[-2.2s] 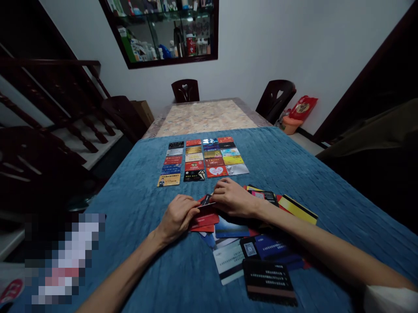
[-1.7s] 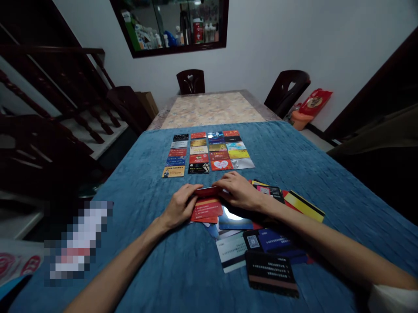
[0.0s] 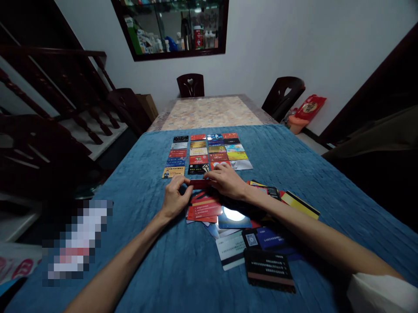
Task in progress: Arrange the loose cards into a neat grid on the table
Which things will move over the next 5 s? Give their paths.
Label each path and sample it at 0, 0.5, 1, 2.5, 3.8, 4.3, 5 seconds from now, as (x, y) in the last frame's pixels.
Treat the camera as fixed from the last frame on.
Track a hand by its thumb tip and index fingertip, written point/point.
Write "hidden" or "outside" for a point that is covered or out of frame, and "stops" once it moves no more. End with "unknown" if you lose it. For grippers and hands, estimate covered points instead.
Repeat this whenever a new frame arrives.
red card: (199, 183) (201, 184) (201, 177) (200, 148) (196, 133) stops
left hand: (191, 185)/(191, 187) (193, 187)/(198, 180) (191, 178)/(196, 173) (193, 160)/(197, 147) (193, 140)/(193, 138) stops
right hand: (209, 181)/(203, 179) (209, 181)/(203, 179) (211, 179)/(202, 170) (210, 158)/(205, 147) (203, 139)/(203, 137) stops

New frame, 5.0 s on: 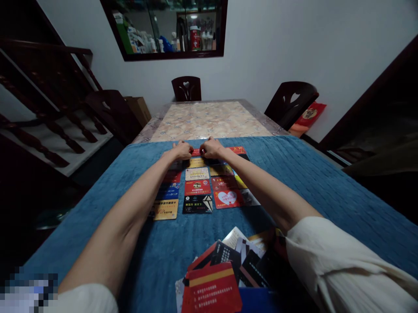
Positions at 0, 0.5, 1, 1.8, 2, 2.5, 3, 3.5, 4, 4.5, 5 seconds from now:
blue card with black stripe: (258, 301) (258, 301) (258, 301) (258, 301) (258, 301) (259, 293) (260, 277) (264, 266) (262, 261) (255, 245) (246, 237)
left hand: (188, 157)/(192, 156) (195, 154)/(198, 155) (208, 174)/(209, 177) (244, 247)/(241, 240) (265, 297)/(258, 258) (273, 280)/(258, 248) outside/(257, 269) (268, 306)/(259, 274) (263, 292)/(254, 276) (249, 263)/(248, 268) (232, 250)/(244, 249)
right hand: (205, 155)/(202, 153) (210, 152)/(207, 150) (224, 167)/(222, 168) (257, 244)/(256, 243) (260, 247)/(258, 243) (273, 266)/(270, 257) (279, 296)/(253, 258) (277, 286)/(257, 247) (278, 286)/(256, 251) (270, 248)/(259, 248) (268, 243)/(257, 240)

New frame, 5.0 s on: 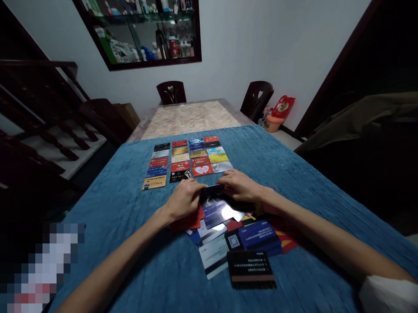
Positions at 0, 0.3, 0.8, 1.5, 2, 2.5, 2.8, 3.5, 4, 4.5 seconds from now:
blue card with black stripe: (212, 190) (211, 189) (209, 183) (209, 183) (206, 181) (192, 178) (179, 174) (155, 170) (154, 171) (155, 173)
left hand: (199, 193)/(208, 194) (199, 192)/(207, 193) (197, 186)/(204, 184) (198, 185)/(204, 185) (193, 185)/(201, 176) (182, 187)/(186, 171) (168, 183)/(173, 165) (146, 177)/(154, 163) (145, 179)/(153, 170) (146, 180)/(155, 171)
right hand: (225, 191)/(218, 190) (225, 189)/(216, 187) (219, 184)/(210, 176) (219, 183)/(212, 179) (217, 181)/(209, 175) (204, 179)/(195, 171) (189, 177)/(183, 167) (165, 175)/(165, 162) (161, 176)/(163, 167) (163, 176)/(166, 170)

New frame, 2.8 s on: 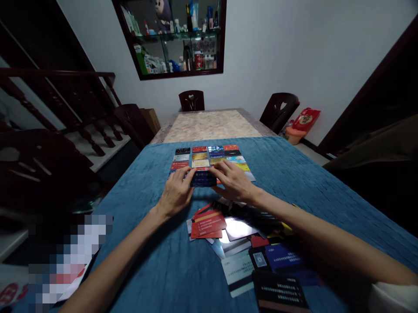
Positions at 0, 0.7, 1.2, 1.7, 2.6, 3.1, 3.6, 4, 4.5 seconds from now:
blue card with black stripe: (204, 178) (178, 172) stops
left hand: (192, 186)/(198, 169) (170, 177)/(178, 165) (167, 180)/(175, 171) (167, 180)/(175, 173) (168, 177)/(173, 177) (168, 177)/(173, 179) (169, 177)/(173, 179) (168, 177)/(173, 176) (170, 177)/(173, 175)
right hand: (213, 183)/(207, 171) (188, 177)/(187, 165) (183, 178)/(185, 169) (184, 178)/(186, 172) (187, 176)/(184, 173) stops

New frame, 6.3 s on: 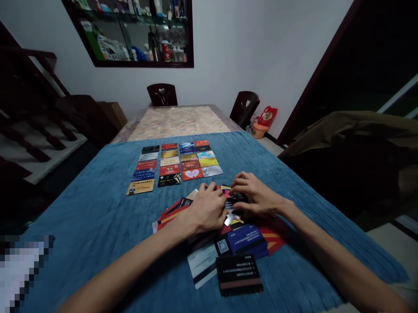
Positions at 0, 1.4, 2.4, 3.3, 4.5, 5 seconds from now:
black card: (232, 205) (235, 202) (230, 189) (228, 187) (200, 171) (173, 158)
left hand: (228, 212)/(225, 205) (228, 209)/(226, 205) (216, 191)/(228, 190) (214, 189)/(225, 185) (190, 178)/(194, 166) (164, 167)/(169, 153)
right hand: (232, 207)/(229, 197) (240, 210)/(234, 201) (240, 193)/(229, 185) (239, 189)/(230, 181) (211, 175)/(205, 164) (184, 163)/(179, 152)

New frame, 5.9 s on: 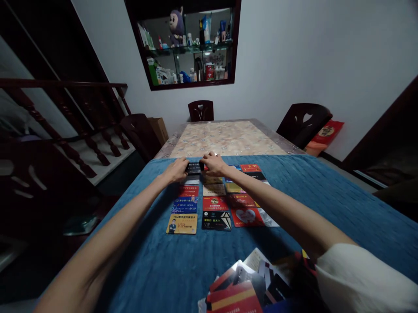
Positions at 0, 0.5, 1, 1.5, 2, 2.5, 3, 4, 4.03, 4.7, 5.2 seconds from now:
left hand: (185, 173)/(189, 167) (184, 174)/(188, 170) (183, 174)/(188, 171) (184, 174)/(189, 172) (184, 171)/(189, 166) (193, 173)/(195, 175) (217, 192)/(217, 196) outside/(275, 305) outside/(278, 310) outside outside
right hand: (202, 173)/(201, 166) (199, 173)/(199, 168) (200, 174)/(199, 169) (200, 174)/(199, 170) (205, 171)/(203, 166) (224, 172)/(221, 174) (253, 198)/(252, 198) outside/(289, 295) outside/(289, 296) outside/(291, 307) outside/(294, 309)

